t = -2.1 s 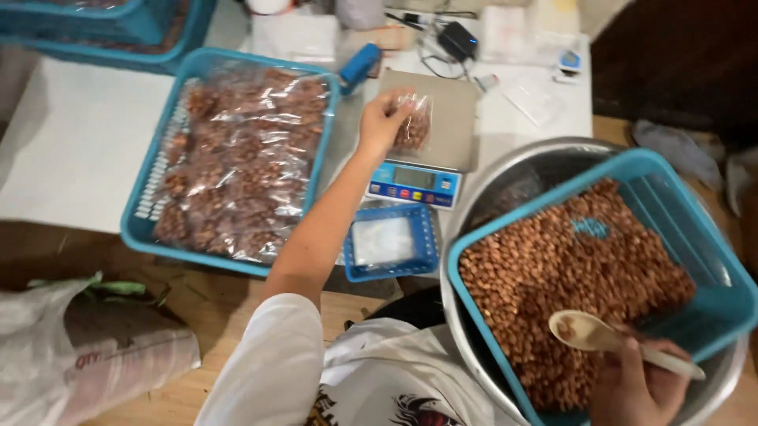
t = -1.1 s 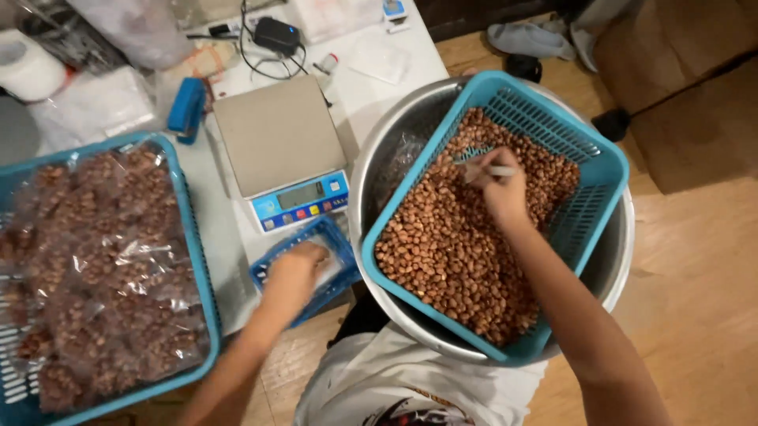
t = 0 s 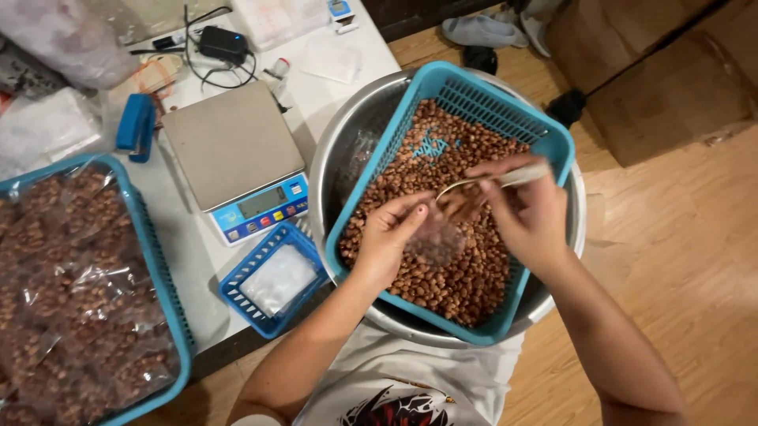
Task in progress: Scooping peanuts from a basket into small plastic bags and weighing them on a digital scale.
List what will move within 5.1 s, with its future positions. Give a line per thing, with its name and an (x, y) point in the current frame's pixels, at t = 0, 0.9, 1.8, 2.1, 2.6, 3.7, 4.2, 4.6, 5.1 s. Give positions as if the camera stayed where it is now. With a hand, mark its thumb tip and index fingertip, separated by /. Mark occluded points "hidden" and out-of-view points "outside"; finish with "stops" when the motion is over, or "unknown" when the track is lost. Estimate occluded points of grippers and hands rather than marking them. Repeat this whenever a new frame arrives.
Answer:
cream plastic spoon: (480, 189) (461, 214) (522, 172) (532, 164) (524, 158) (460, 206) (516, 183) (517, 183) (490, 215)
small clear peanut bag: (436, 237) (421, 214) (441, 183) (460, 212) (351, 163) (236, 162) (236, 162) (236, 162) (229, 165)
small clear peanut bag: hidden hidden hidden hidden hidden (281, 260) (444, 220) (458, 225) (242, 155)
left hand: (425, 206)/(428, 192) (412, 184)/(415, 175) (427, 170)/(431, 163) (451, 196)/(454, 182) (349, 148)/(357, 147) (271, 248)/(278, 247) (431, 211)/(433, 194) (443, 207)/(445, 192) (219, 136)/(223, 133)
right hand: (486, 174)/(501, 169) (456, 210)/(463, 202) (532, 160)/(544, 153) (543, 156)/(559, 149) (522, 165)/(527, 147) (464, 199)/(471, 190) (522, 172)/(538, 165) (520, 180)/(527, 186) (499, 203)/(510, 199)

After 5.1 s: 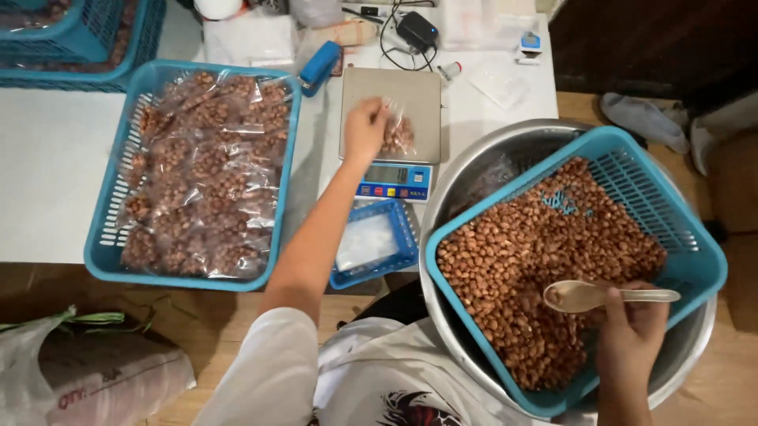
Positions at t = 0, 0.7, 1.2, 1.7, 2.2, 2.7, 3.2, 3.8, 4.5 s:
cream plastic spoon: (598, 296) (604, 303) (577, 294) (596, 342) (552, 266) (603, 279) (634, 294) (557, 285) (552, 293)
small clear peanut bag: (408, 135) (399, 135) (444, 299) (191, 242) hidden hidden hidden hidden hidden
small clear peanut bag: (396, 130) (387, 139) (381, 145) (381, 145) (381, 145) (381, 145) (381, 145) (381, 145) (368, 92)
small clear peanut bag: hidden hidden hidden hidden hidden (493, 273) (551, 311) (463, 210) (379, 140)
left hand: (383, 107)/(386, 106) (405, 122)/(415, 134) (449, 278)/(460, 276) (230, 247)/(199, 220) (383, 263)/(392, 255) (496, 260)/(499, 247) (563, 297)/(570, 275) (469, 190)/(472, 180) (369, 90)/(369, 75)
right hand: (615, 289)/(629, 291) (628, 297)/(643, 302) (593, 289)/(594, 295) (623, 330)/(625, 336) (542, 271)/(557, 257) (631, 273)/(654, 275) (644, 286)/(664, 293) (570, 275)/(583, 273) (563, 285)/(576, 283)

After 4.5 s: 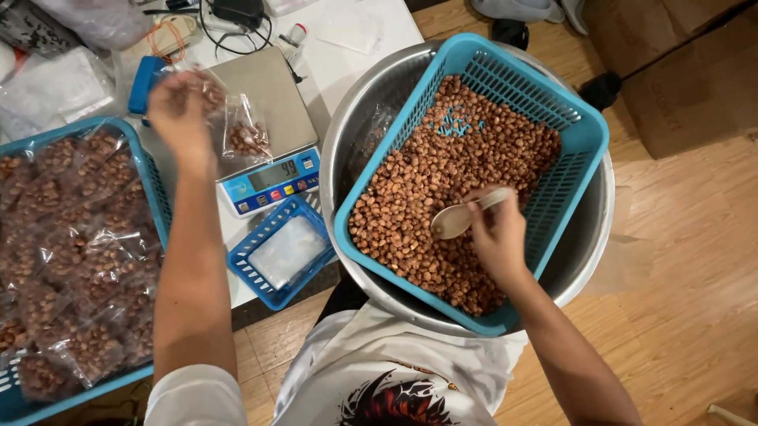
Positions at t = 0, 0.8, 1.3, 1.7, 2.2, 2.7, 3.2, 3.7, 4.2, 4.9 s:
cream plastic spoon: (467, 214) (446, 252) (518, 235) (461, 203) (479, 193) (524, 189) (515, 179) (501, 221) (516, 222) (545, 205)
small clear peanut bag: (201, 92) (361, 307) (89, 309) hidden hidden hidden hidden hidden hidden hidden
small clear peanut bag: (246, 135) (246, 135) (246, 135) (246, 135) (246, 135) (246, 135) (246, 135) (246, 135) (197, 103) hidden
small clear peanut bag: hidden hidden hidden hidden (363, 211) (478, 231) (482, 229) (312, 149) (252, 136) (252, 136)
left hand: (202, 89)/(189, 74) (350, 294)/(366, 279) (149, 287)/(92, 270) (315, 254)/(319, 251) (351, 207)/(350, 198) (488, 208)/(486, 183) (482, 219)/(487, 206) (291, 113)/(313, 115) (197, 88)/(176, 79) (197, 217)/(205, 214)
right hand: (473, 202)/(483, 195) (453, 244)/(467, 247) (524, 221)/(542, 217) (458, 206)/(463, 183) (486, 177)/(499, 168) (537, 174)/(550, 177) (514, 171)/(520, 171) (502, 209)/(507, 205) (520, 213)/(526, 209) (531, 208)/(552, 193)

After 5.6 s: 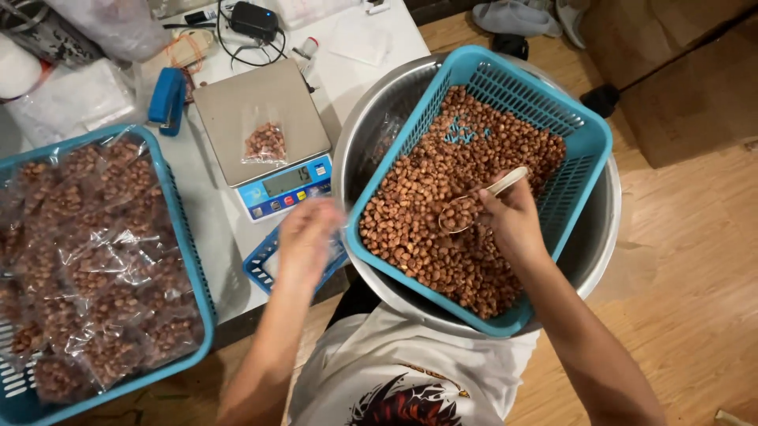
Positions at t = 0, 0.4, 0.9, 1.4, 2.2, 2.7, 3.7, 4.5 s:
cream plastic spoon: (476, 204) (509, 189) (537, 172) (518, 199) (513, 199) (546, 192) (524, 214) (507, 221)
small clear peanut bag: (264, 140) (264, 140) (264, 140) (255, 129) (241, 113) (412, 236) (270, 144) (270, 144)
small clear peanut bag: (329, 227) (473, 221) (452, 224) (263, 141) (269, 159) (269, 159) (230, 128) (427, 273)
left hand: (337, 207)/(333, 198) (477, 214)/(475, 186) (456, 202)/(454, 187) (242, 117)/(240, 112) (228, 94)/(226, 88) (402, 213)/(423, 207) (234, 118)/(228, 112) (410, 240)/(426, 239)
right hand: (485, 190)/(498, 184) (529, 172)/(552, 167) (552, 160)/(575, 157) (526, 183)/(553, 177) (527, 185)/(551, 180) (565, 182)/(600, 183) (531, 206)/(544, 201) (510, 211)/(517, 206)

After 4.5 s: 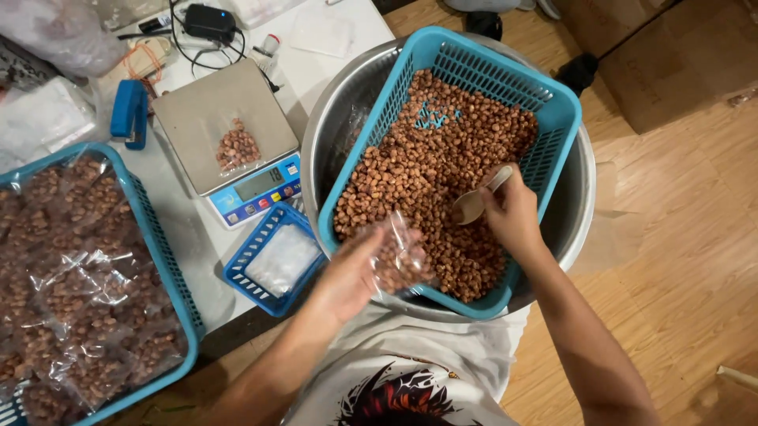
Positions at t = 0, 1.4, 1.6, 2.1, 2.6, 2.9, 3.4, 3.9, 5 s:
cream plastic spoon: (480, 199) (611, 212) (628, 217) (588, 218) (524, 204) (471, 215) (490, 220) (432, 235) (460, 194)
small clear peanut bag: (236, 144) (236, 144) (236, 144) (236, 144) (236, 144) (221, 131) (192, 102) (363, 294) hidden
small clear peanut bag: (399, 258) (462, 278) (464, 279) (459, 272) (419, 258) (250, 156) (234, 154) stops
left hand: (380, 227)/(397, 225) (467, 251)/(487, 248) (468, 248)/(491, 254) (468, 249)/(483, 235) (431, 230)/(445, 219) (239, 134)/(246, 137) (170, 105)/(151, 91) (352, 277)/(371, 241) (300, 250)/(303, 246)
right hand: (482, 189)/(487, 183) (626, 205)/(656, 208) (641, 215)/(671, 217) (603, 211)/(632, 216) (526, 201)/(538, 203) (477, 205)/(492, 200) (497, 211)/(518, 204) (441, 227)/(456, 240) (454, 188)/(467, 186)

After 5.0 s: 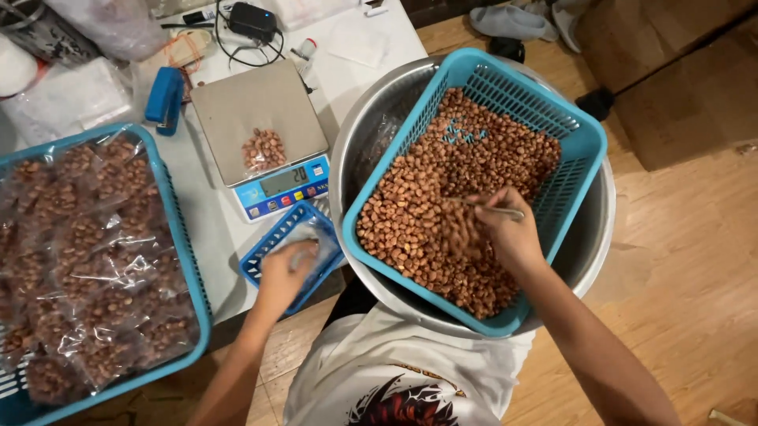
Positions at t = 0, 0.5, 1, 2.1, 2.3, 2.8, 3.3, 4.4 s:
cream plastic spoon: (480, 212) (498, 211) (515, 202) (510, 221) (505, 227) (462, 231) (447, 242) (470, 158)
small clear peanut bag: (263, 149) (263, 149) (263, 149) (222, 126) (212, 120) (427, 290) (430, 308) hidden
small clear peanut bag: (306, 250) (406, 230) (473, 233) (248, 132) (257, 138) stops
left hand: (315, 251)/(318, 247) (394, 198)/(394, 193) (484, 225)/(479, 196) (225, 111)/(215, 106) (229, 111)/(203, 90) (422, 264)/(438, 251) (435, 271)/(449, 278) (316, 275)/(319, 252)
right hand: (474, 205)/(487, 204) (512, 195)/(525, 194) (520, 195)/(534, 196) (523, 213)/(538, 215) (517, 217)/(535, 217) (476, 222)/(492, 225) (462, 229)/(477, 227) (460, 160)/(465, 154)

